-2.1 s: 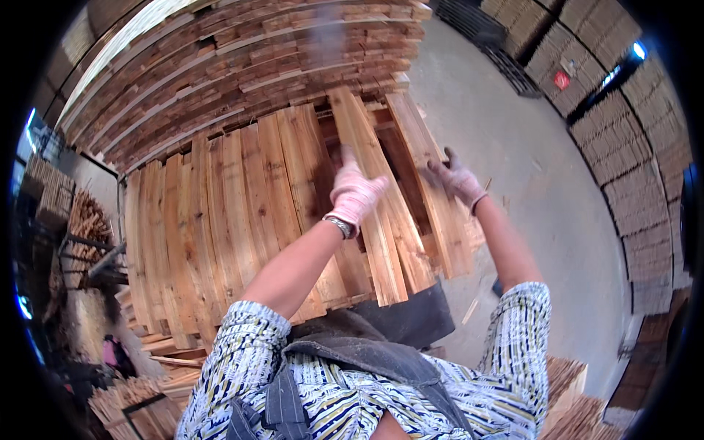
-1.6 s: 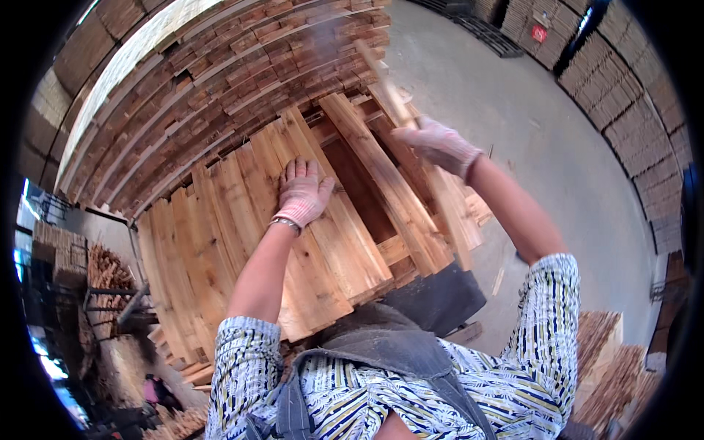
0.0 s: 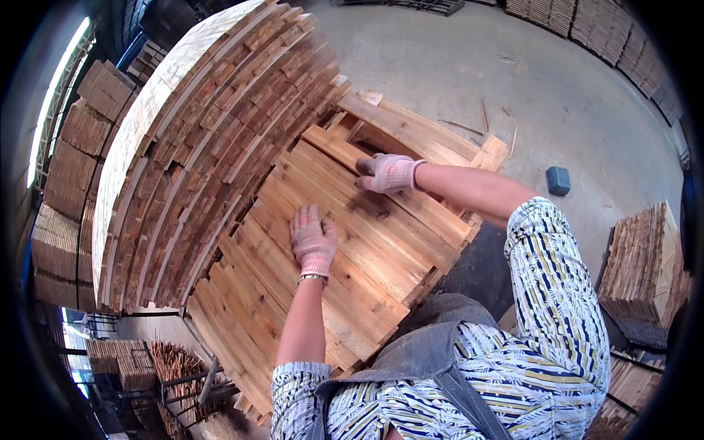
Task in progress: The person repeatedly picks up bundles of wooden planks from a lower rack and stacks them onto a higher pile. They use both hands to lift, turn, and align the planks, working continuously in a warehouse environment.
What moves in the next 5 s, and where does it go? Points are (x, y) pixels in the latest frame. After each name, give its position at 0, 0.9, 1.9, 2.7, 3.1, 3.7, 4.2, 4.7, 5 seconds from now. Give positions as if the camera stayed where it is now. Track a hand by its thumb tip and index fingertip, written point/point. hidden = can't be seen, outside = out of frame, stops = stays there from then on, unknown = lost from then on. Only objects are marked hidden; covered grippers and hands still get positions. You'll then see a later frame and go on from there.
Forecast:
orange-brown wooden plank: (387, 185) (364, 186) (364, 186) (364, 186) (364, 186) hidden hidden hidden hidden
smooth tan wooden plank: hidden (391, 169) (394, 175) (381, 192) (382, 182) hidden hidden hidden hidden
left hand: (325, 223)/(311, 206) (368, 204)/(339, 183) (389, 177)/(371, 162) (345, 223)/(324, 209) (345, 223)/(324, 209) (352, 210)/(334, 210) (409, 316)/(406, 295) (378, 429)/(381, 423) (337, 433)/outside
right hand: (360, 183)/(363, 167) (371, 174)/(379, 142) (405, 137)/(410, 105) (370, 193)/(363, 170) (391, 129)/(392, 103) (393, 144)/(392, 134) (374, 279)/(365, 272) (375, 392)/(386, 387) (346, 387)/(358, 379)

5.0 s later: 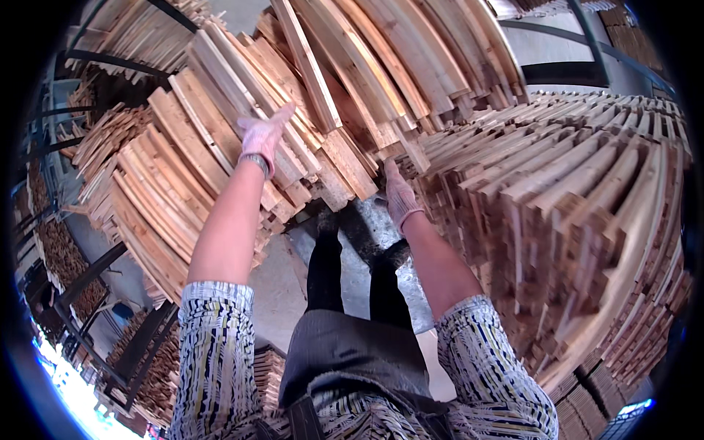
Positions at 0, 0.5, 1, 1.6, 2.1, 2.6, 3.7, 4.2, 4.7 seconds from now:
bundle of wooden planks: (269, 110) (271, 119) (276, 144) (313, 173) (319, 231) (392, 230) (654, 319) (647, 302) (649, 300)
reddish wooden plank: hidden hidden (303, 156) (350, 185) (348, 240) (488, 300) (649, 326) (581, 375) (562, 359)
left hand: (294, 108)/(242, 126) (269, 125)/(225, 132) (286, 151)/(243, 155) (285, 201)/(296, 195) (278, 241)/(291, 233) (241, 281)/(276, 206) (642, 329)/(658, 304) (645, 320)/(664, 286) (647, 321)/(663, 291)
right hand: (389, 161)/(379, 171) (325, 196)/(343, 181) (322, 226)/(335, 206) (347, 222)/(352, 204) (339, 251)/(347, 217) (474, 415)/(505, 252) (629, 342)/(634, 339) (575, 388)/(579, 383) (567, 371)/(564, 366)

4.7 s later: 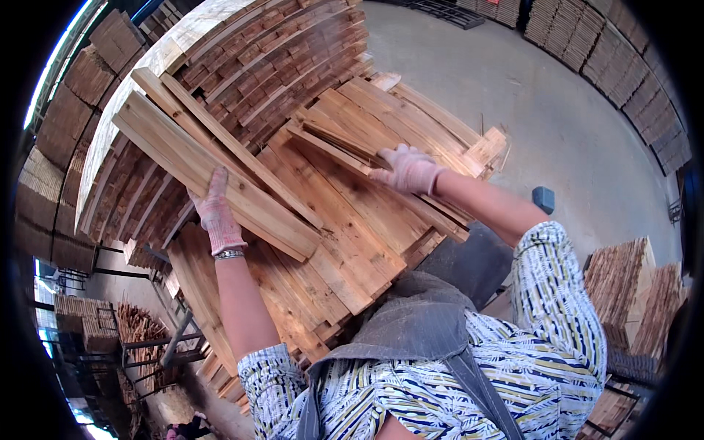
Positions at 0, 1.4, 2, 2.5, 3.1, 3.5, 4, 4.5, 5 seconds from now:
bundle of wooden planks: (220, 176) (219, 178) (226, 173) (222, 174) (214, 179) (217, 178) (214, 179) (207, 187) (217, 173)
thin dark wooden strip: (385, 170) (419, 91) hidden hidden hidden hidden hidden hidden hidden
flat tan wooden plank: (385, 163) (386, 172) (371, 168) (392, 160) (392, 160) (392, 160) (392, 160) hidden hidden
reddish wooden plank: (374, 179) (370, 199) (371, 193) (377, 174) (377, 174) (377, 174) (377, 174) hidden hidden
slim pale wooden plank: (242, 152) (242, 160) (231, 159) (246, 129) (233, 107) (417, 93) (439, 104) (417, 120) (417, 120)
yellowish wooden plank: hidden hidden hidden hidden hidden hidden hidden (202, 154) (221, 140)
left hand: (224, 176)/(196, 174) (224, 173)/(191, 174) (233, 174)/(195, 176) (230, 176)/(196, 181) (222, 177)/(192, 176) (222, 177)/(198, 174) (213, 191)/(196, 186) (224, 185)/(203, 180) (218, 175)/(205, 174)
right hand: (373, 181)/(384, 158) (431, 110)/(425, 93) (366, 184)/(360, 156) (312, 164)/(307, 121) (273, 158)/(267, 118) (424, 122)/(422, 96) (427, 111)/(428, 100) (249, 158)/(257, 123) (239, 175)/(259, 152)

